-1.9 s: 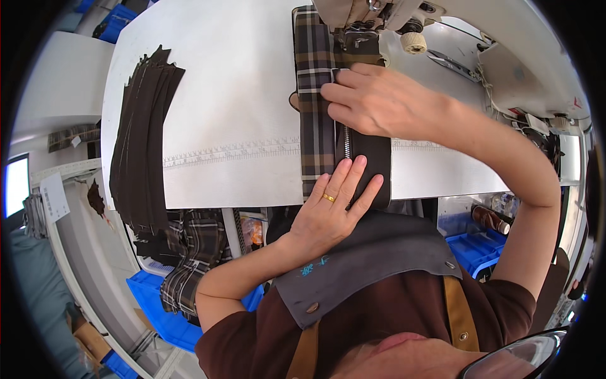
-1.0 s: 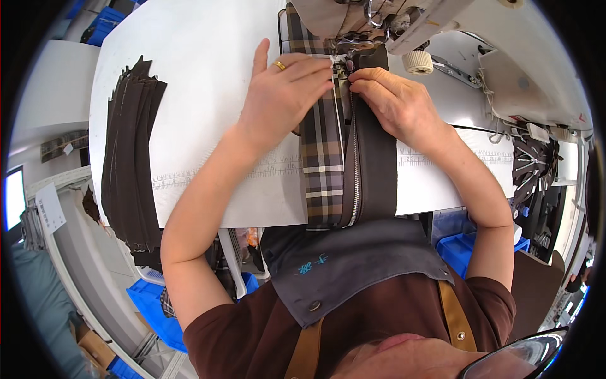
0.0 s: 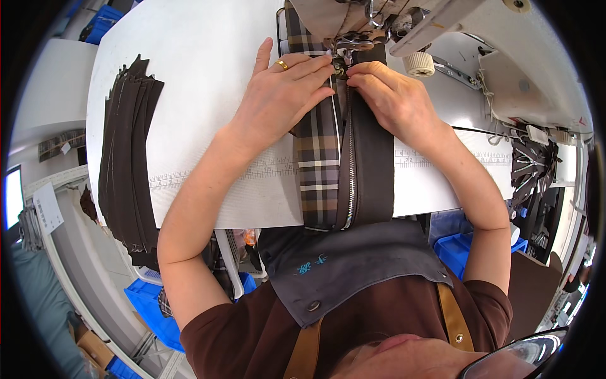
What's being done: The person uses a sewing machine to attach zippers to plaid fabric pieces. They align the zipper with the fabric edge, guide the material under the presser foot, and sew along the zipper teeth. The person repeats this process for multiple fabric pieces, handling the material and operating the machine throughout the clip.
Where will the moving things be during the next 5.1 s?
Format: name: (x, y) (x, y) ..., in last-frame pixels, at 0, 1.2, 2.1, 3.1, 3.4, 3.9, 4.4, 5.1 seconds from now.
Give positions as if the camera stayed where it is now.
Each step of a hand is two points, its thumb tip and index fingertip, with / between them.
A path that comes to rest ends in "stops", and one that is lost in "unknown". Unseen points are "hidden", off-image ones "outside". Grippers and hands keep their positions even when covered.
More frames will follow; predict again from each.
left hand: (325, 93)/(331, 68) (328, 98)/(330, 75) (324, 89)/(334, 61) (325, 91)/(332, 74) (321, 94)/(329, 74) (325, 101)/(337, 75) (327, 138)/(330, 121) (325, 92)/(332, 74)
right hand: (362, 88)/(355, 78) (367, 97)/(356, 85) (366, 100)/(337, 84) (360, 101)/(345, 86) (362, 100)/(355, 83) (349, 109)/(344, 83) (355, 103)/(350, 83) (349, 109)/(343, 86)

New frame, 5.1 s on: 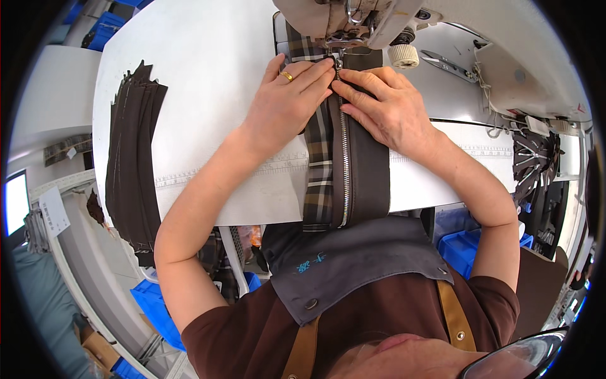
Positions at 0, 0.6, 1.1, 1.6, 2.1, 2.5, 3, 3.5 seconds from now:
plaid fabric panel with zipper: (342, 135) (343, 130) (349, 113) (341, 131) (345, 134) (347, 136) stops
dark brown fabric strip: hidden hidden (142, 155) (276, 182) (300, 157) (306, 146) stops
left hand: (322, 91)/(328, 73) (325, 90)/(328, 71) (127, 127)/(127, 125) (271, 232)/(288, 197) (290, 130)/(314, 99) (304, 94)/(326, 73) (307, 92)/(325, 71) (315, 108)/(335, 77)
right hand: (346, 107)/(339, 84) (350, 105)/(341, 81) (359, 97)/(348, 78) (350, 101)/(342, 80) (348, 104)/(343, 83) (347, 106)/(343, 85) (344, 109)/(341, 87) (348, 107)/(351, 93)

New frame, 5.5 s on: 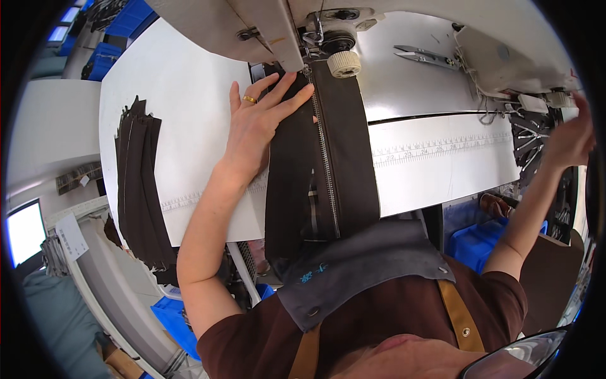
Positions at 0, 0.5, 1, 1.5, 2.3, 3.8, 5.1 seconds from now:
plaid fabric panel with zipper: (329, 147) (332, 149) (333, 145) (334, 141) (334, 141) (341, 161) (340, 170)
dark brown fabric strip: (290, 161) (295, 160) (297, 164) (296, 161) (300, 163) (309, 171) (303, 205)
left hand: (283, 117)/(310, 87) (286, 118)/(314, 87) (280, 115)/(317, 87) (287, 117)/(308, 98) (284, 123)/(313, 101) (316, 228)/(330, 204) (293, 203)/(312, 185)
right hand: (559, 102)/(546, 69) (330, 63)/(329, 61) (327, 52)/(327, 60) (320, 72)/(321, 61) (320, 74)/(326, 64) (393, 205)/(363, 194) (363, 224)/(342, 209)

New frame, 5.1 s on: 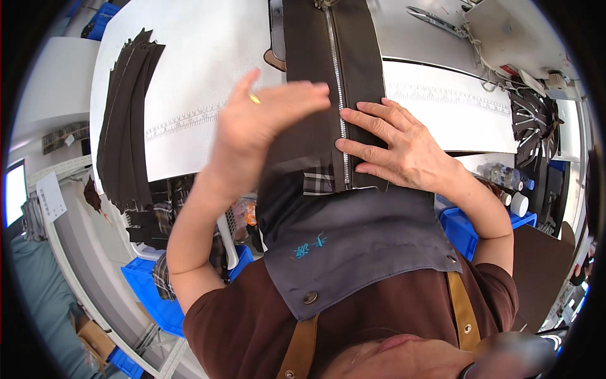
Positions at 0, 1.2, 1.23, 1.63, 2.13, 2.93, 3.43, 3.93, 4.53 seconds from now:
plaid fabric panel with zipper: (343, 104) (340, 82) (340, 82) (341, 78) (338, 66) (335, 69) (334, 56) (335, 58) (332, 61)
dark brown fabric strip: (305, 123) (315, 92) (315, 91) (318, 90) (314, 82) (299, 15) (296, 8) (297, 3) (293, 1)
left hand: (293, 123)/(318, 100) (313, 57)/(318, 33) (313, 56)/(318, 33) (325, 63)/(322, 29) (329, 65)/(320, 30) (321, 51)/(324, 32) (314, 42)/(320, 25) (314, 35)/(317, 21) (311, 39)/(310, 25)
right hand: (362, 167)/(343, 143) (363, 172)/(340, 148) (363, 172)/(340, 147) (364, 160)/(342, 133) (367, 137)/(341, 118) (357, 65)/(334, 51) (374, 15)/(362, 18) (336, 34)/(332, 23) (340, 39)/(338, 33)

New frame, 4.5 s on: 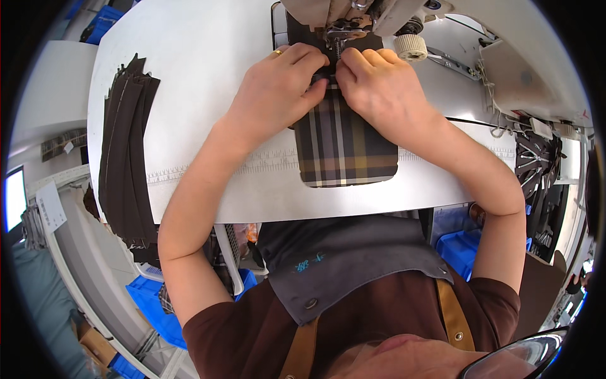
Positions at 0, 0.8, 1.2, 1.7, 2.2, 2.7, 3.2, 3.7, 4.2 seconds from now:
plaid fabric panel with zipper: (341, 108) (341, 101) (342, 98) (341, 100) (340, 102) (341, 100) (339, 100) (331, 81) (329, 76)
left hand: (320, 82)/(320, 65) (318, 53)/(316, 52) (316, 66)/(321, 55) (319, 77)/(322, 60) (327, 67)/(323, 61) (325, 61)/(325, 57) (321, 68)/(325, 62) (320, 56)/(322, 50) (319, 52)/(322, 51)
right hand: (351, 82)/(349, 75) (350, 71)/(353, 57) (347, 71)/(348, 65) (421, 175)/(420, 175) (362, 89)/(352, 69) (361, 81)/(351, 60) (372, 89)/(343, 67) (346, 116)/(338, 95) (339, 99)/(337, 87)

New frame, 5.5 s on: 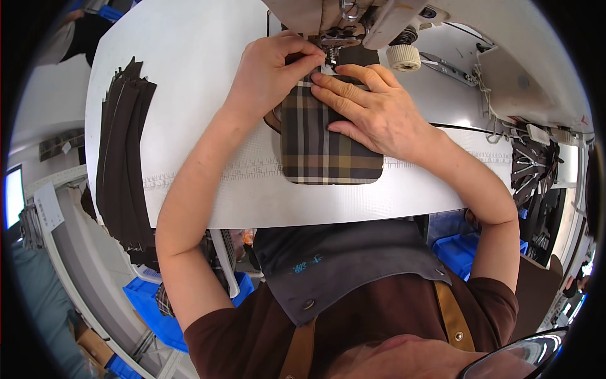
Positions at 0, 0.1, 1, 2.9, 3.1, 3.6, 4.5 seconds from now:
plaid fabric panel with zipper: (329, 106) (329, 106) (333, 96) (333, 90) (333, 91) (327, 98) (280, 154)
metal thread snips: (447, 68) (447, 68) (447, 68) (447, 68) (447, 68) (447, 68) (467, 68)
left hand: (317, 60)/(318, 57) (317, 62)/(317, 58) (299, 64)/(316, 60) (301, 63)/(317, 59) (299, 65)/(316, 59) (292, 71)/(305, 63) (288, 195)/(288, 190)
right hand: (336, 124)/(318, 87) (337, 123)/(318, 89) (362, 79)/(336, 59) unknown

